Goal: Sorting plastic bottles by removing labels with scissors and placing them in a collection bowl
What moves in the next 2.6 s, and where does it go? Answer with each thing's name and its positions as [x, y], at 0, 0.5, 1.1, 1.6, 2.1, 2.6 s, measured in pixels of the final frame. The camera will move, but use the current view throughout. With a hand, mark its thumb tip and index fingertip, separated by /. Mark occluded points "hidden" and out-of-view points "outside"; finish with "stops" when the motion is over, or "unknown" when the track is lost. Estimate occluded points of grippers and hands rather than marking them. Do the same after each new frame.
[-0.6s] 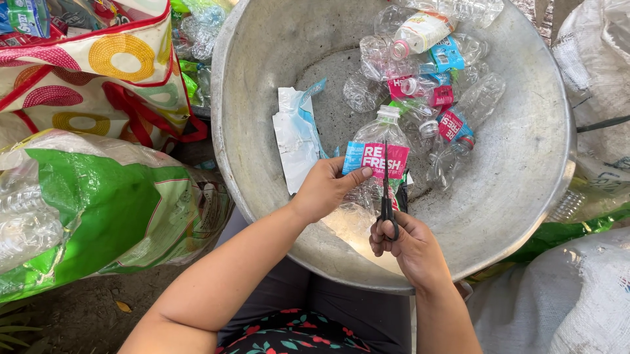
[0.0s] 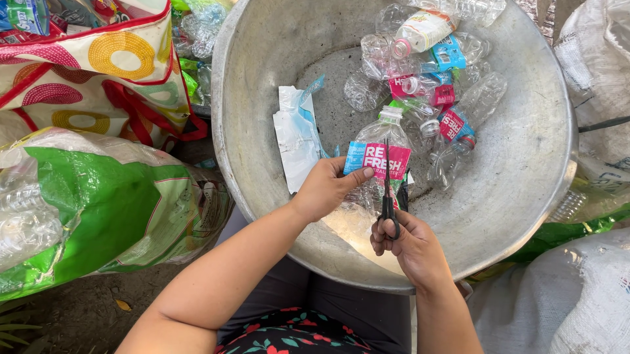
black-handled scissors: [387, 196] [388, 196] [389, 196] [390, 195] [390, 195] [404, 190]
right hand: [388, 218]/[381, 229] [387, 217]/[382, 228] [389, 217]/[383, 227] [389, 217]/[382, 227] [388, 217]/[382, 227] [391, 213]/[389, 217]

